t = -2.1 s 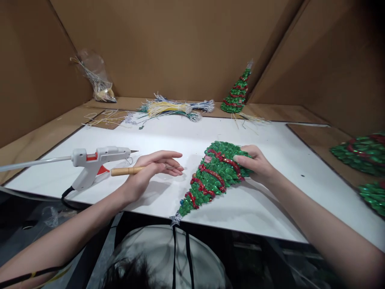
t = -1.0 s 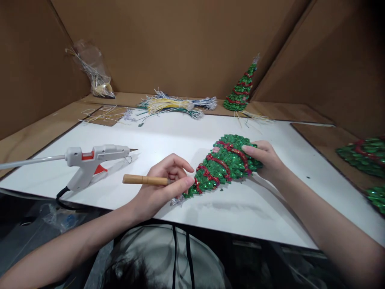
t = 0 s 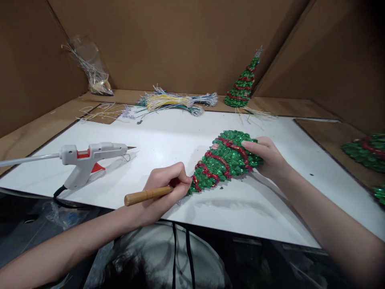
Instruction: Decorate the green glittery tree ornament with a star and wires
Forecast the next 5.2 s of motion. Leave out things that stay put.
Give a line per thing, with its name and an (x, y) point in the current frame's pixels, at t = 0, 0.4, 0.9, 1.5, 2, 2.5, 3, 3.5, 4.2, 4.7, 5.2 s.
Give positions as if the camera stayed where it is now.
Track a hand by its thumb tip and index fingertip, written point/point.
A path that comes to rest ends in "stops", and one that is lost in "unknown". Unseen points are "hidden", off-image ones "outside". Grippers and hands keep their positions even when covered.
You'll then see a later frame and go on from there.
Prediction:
wooden-handled awl: (153, 193) (153, 191) (152, 192) (153, 193) (151, 191) (151, 191) (152, 191) (152, 191) (154, 188) (153, 177) (152, 172)
left hand: (190, 182)/(181, 191) (189, 184)/(181, 192) (189, 181)/(181, 188) (189, 184)/(182, 191) (189, 182)/(181, 189) (189, 181)/(180, 189) (189, 182)/(180, 189) (188, 182)/(180, 189) (189, 183)/(181, 189) (190, 180)/(181, 183) (191, 181)/(181, 181)

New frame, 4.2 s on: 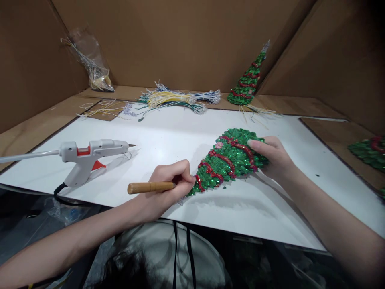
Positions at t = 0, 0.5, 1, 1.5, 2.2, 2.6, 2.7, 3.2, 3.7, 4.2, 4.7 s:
green glittery tree ornament: (226, 160) (226, 160) (226, 160) (226, 160) (224, 161) (223, 161) (223, 161) (221, 161) (221, 161) (220, 163) (218, 163)
wooden-handled awl: (156, 187) (155, 176) (154, 171) (154, 171) (135, 157) (131, 147) (132, 144) (142, 139) (194, 136) (183, 141) (184, 140)
left hand: (192, 182)/(184, 189) (193, 180)/(184, 182) (194, 181)/(184, 180) (194, 184)/(185, 182) (179, 155)/(178, 150) (175, 140)/(171, 136) (173, 136)/(172, 132) (174, 136)/(184, 131) (192, 136)/(187, 137) (180, 141)/(176, 137) (189, 130)/(186, 122)
right hand: (246, 143)/(257, 162) (246, 143)/(258, 161) (246, 143)/(255, 162) (245, 143)/(256, 161) (244, 143)/(254, 161) (244, 143)/(253, 160) (244, 143)/(253, 161) (243, 142)/(253, 160) (243, 143)/(252, 159) (244, 143)/(249, 160) (247, 141)/(253, 158)

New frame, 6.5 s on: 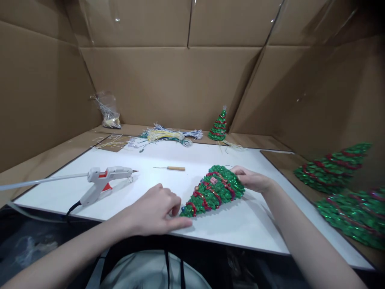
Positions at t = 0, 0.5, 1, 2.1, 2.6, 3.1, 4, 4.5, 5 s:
green glittery tree ornament: (213, 191) (211, 189) (216, 193) (210, 187) (203, 184) stops
left hand: (192, 221)/(176, 218) (176, 208)/(171, 208) (176, 212)/(172, 202) (167, 197)/(167, 191) (163, 188)/(164, 186) (163, 189)/(167, 182) (191, 150)/(198, 149) (180, 133)/(179, 131) (176, 137)/(176, 135)
right hand: (237, 181)/(238, 187) (241, 192)/(239, 192) (255, 201)/(242, 197) unknown

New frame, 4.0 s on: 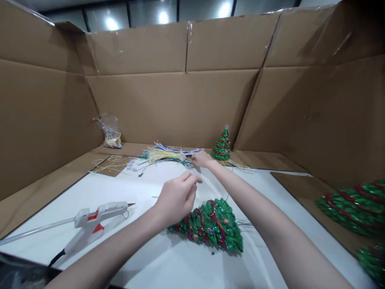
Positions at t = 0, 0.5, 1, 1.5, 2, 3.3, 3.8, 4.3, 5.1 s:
yellow wire: hidden hidden (215, 143) (176, 179) stops
yellow wire: hidden hidden hidden hidden hidden (192, 145) (214, 154) (175, 176) (173, 176)
left hand: (193, 184)/(201, 182) (181, 155)/(180, 152) (177, 158)/(177, 155) (174, 156)/(174, 153) (178, 156)/(179, 152) (177, 152)/(178, 148) (171, 148)/(172, 144) unknown

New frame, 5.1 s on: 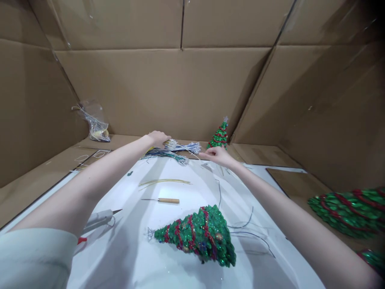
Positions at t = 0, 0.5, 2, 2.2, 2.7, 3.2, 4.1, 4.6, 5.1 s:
yellow wire: (182, 149) (184, 152) (168, 174) stops
right hand: (199, 153)/(208, 160) (199, 163)/(201, 166) (189, 176)/(192, 179) (186, 173)/(189, 177) (185, 159)/(187, 163) (179, 151)/(180, 152) (226, 177)/(229, 179) (254, 170)/(258, 176) unknown

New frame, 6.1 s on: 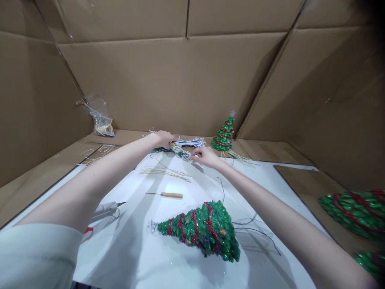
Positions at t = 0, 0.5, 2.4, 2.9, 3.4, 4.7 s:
yellow wire: hidden hidden hidden hidden (178, 148) (197, 152)
right hand: (190, 157)/(192, 158) (219, 164)/(222, 165) (181, 152)/(183, 148) (181, 150)/(182, 148) (186, 150)/(189, 153) (215, 151)/(218, 158)

